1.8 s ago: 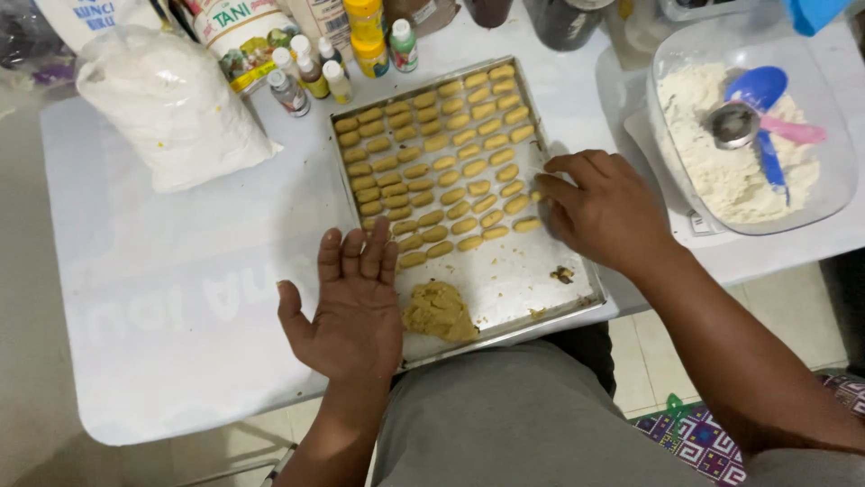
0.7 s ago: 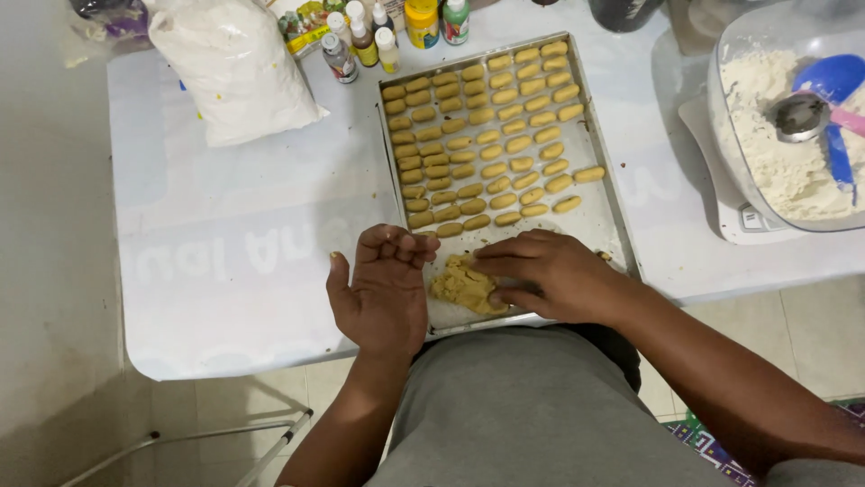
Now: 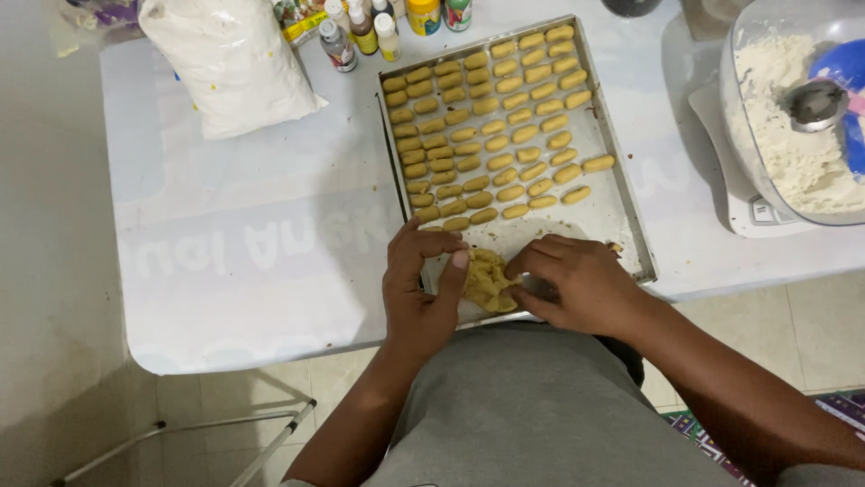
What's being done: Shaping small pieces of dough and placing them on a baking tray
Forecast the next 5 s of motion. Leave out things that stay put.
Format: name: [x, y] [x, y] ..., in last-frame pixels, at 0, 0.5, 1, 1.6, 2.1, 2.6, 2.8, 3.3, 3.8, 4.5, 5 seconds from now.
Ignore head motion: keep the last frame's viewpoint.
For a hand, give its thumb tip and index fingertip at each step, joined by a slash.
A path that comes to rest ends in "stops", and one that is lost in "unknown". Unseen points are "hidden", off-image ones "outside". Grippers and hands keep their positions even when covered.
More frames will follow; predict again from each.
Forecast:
small oblong dough piece: hidden [522, 261] [495, 277] hidden hidden [460, 265] [471, 302] [477, 278] [484, 253] [490, 265] [487, 266]
left hand: [460, 250]/[462, 251] [487, 261]/[485, 251] [449, 213]/[495, 193] [395, 224]/[440, 262] [444, 222]/[466, 255] [420, 204]/[454, 221] [424, 202]/[480, 193] [474, 197]/[512, 210] [468, 201]/[492, 183] [436, 202]/[494, 180] [408, 210]/[475, 184]
right hand: [506, 288]/[517, 279] [528, 267]/[513, 254] [484, 287]/[478, 248] [507, 287]/[498, 274] [507, 287]/[519, 282] [515, 267]/[521, 249] [466, 306]/[451, 255] [499, 262]/[495, 245] [520, 254]/[494, 221] [499, 276]/[474, 247] [497, 288]/[458, 249]

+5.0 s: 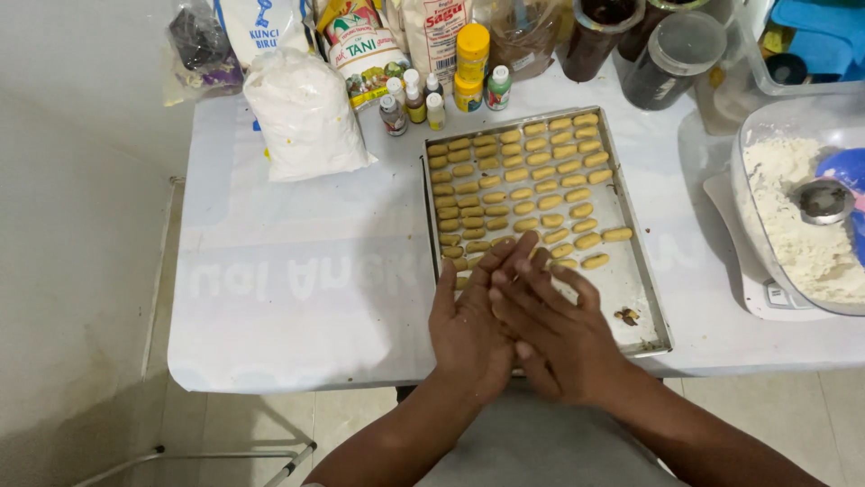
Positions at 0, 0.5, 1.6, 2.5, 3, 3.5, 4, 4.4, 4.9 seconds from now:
small oblong dough piece: [515, 318] [511, 318] hidden hidden [493, 303] [483, 308] [502, 293] [511, 294] [606, 202]
left hand: [447, 260]/[509, 243] [492, 267]/[541, 260] [456, 260]/[523, 232] [447, 260]/[510, 228] [435, 262]/[503, 229] [439, 256]/[510, 228] [442, 245]/[514, 216] [458, 251]/[527, 222] [419, 259]/[481, 223]
right hand: [522, 339]/[490, 299] [525, 328]/[502, 310] [514, 375]/[499, 323] [510, 385]/[478, 339] [508, 357]/[488, 304] [502, 388]/[480, 332] [517, 312]/[515, 274] [511, 309]/[514, 281] [611, 212]/[612, 192]

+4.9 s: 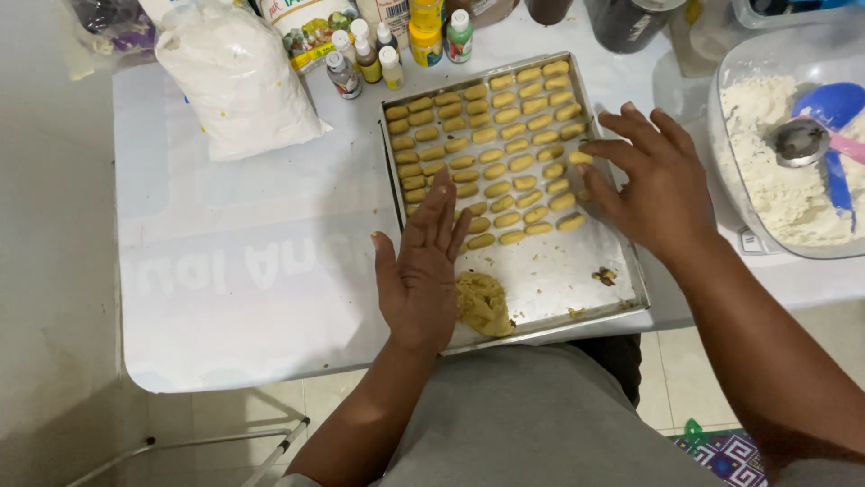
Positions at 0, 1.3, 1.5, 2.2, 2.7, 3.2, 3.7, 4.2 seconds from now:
large lump of yellow dough: [481, 303] [481, 303] [484, 271] [490, 288] [486, 289] [488, 296] [508, 311] [504, 307]
left hand: [379, 239]/[446, 193] [349, 242]/[424, 208] [356, 240]/[433, 210] [397, 239]/[460, 234] [334, 248]/[410, 228] [457, 289]/[484, 257] [493, 318]/[510, 295] [490, 316]/[510, 277]
right hand: [587, 168]/[587, 146] [545, 268]/[519, 241] [503, 327]/[490, 279] [507, 314]/[504, 288] [509, 311]/[498, 291] [504, 309]/[501, 297] [518, 306]/[512, 293] [516, 317]/[517, 312]

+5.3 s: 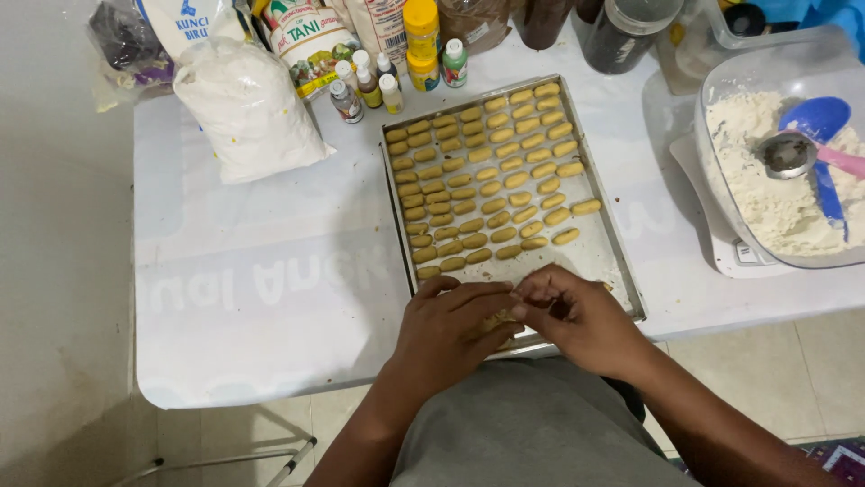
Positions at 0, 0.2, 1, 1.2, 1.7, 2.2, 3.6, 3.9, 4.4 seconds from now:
small oblong dough piece: [515, 298] [511, 304] [521, 295] [526, 297] [527, 293] [530, 290] [513, 287] [496, 285] hidden
left hand: [518, 324]/[518, 299] [514, 312]/[514, 293] [517, 307]/[515, 284] [521, 309]/[518, 283] [521, 310]/[513, 287] [498, 274]/[516, 264] [517, 289]/[518, 268] [508, 293]/[499, 276] [463, 270]/[496, 237]
right hand: [518, 309]/[517, 300] [521, 313]/[510, 297] [533, 304]/[518, 287] [539, 301]/[529, 292] [537, 300]/[524, 277] [524, 294]/[520, 277] [539, 288]/[540, 287] [536, 299]/[540, 304] [496, 309]/[493, 299]

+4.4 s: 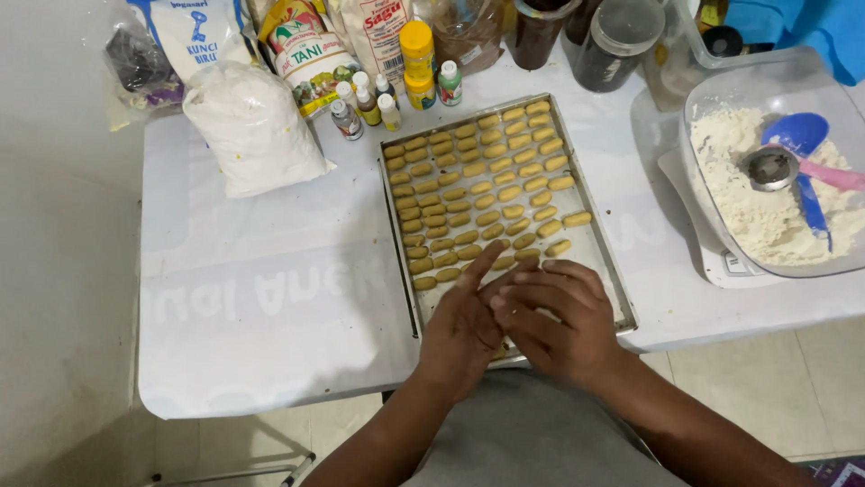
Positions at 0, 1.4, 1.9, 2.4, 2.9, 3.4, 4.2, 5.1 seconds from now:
small oblong dough piece: hidden hidden hidden hidden [469, 289] [456, 299] [513, 302] [572, 196]
left hand: [464, 281]/[496, 249] [400, 267]/[473, 222] [410, 268]/[478, 219] [405, 253]/[476, 211] [388, 259]/[458, 211] [384, 251]/[456, 201] [505, 297]/[521, 281] [471, 292]/[481, 259]
right hand: [497, 318]/[493, 308] [486, 401]/[460, 344] [505, 366]/[476, 310] [491, 391]/[465, 323] [489, 340]/[473, 281] [489, 301]/[485, 269] [511, 306]/[515, 284] [576, 203]/[567, 184]

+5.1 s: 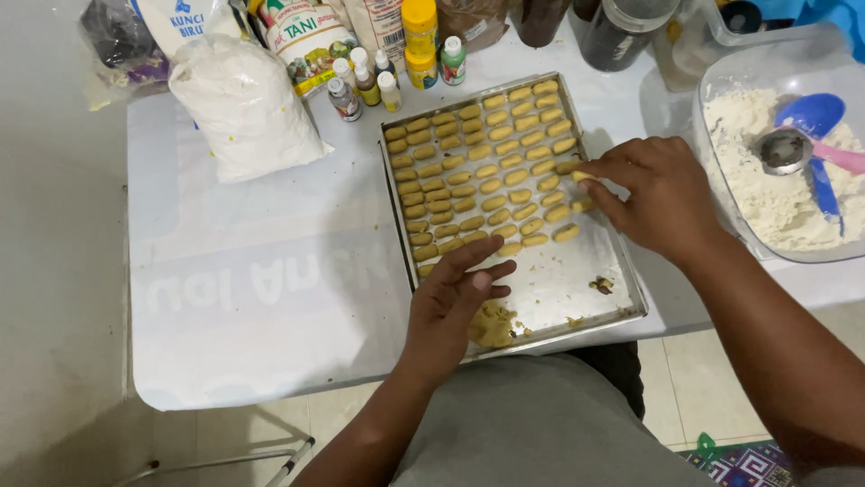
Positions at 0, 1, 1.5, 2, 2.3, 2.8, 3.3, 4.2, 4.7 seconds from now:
large lump of yellow dough: [492, 323] [492, 323] [484, 311] [486, 317] [501, 330] [508, 342] stops
small oblong dough piece: hidden hidden hidden hidden hidden [506, 302] hidden hidden [506, 274]
left hand: [483, 278]/[492, 244] [448, 268]/[456, 252] [445, 259]/[456, 245] [498, 282]/[494, 268] [495, 284]/[505, 274] [478, 253]/[511, 229] [436, 240]/[501, 216] [418, 241]/[497, 206] [454, 225]/[519, 206]
right hand: [587, 185]/[578, 165] [542, 271]/[532, 257] [502, 328]/[502, 314] [508, 324]/[513, 316] [508, 330]/[518, 318] [511, 307]/[506, 295] [491, 377]/[473, 319] [496, 357]/[481, 298] [506, 304]/[491, 252]

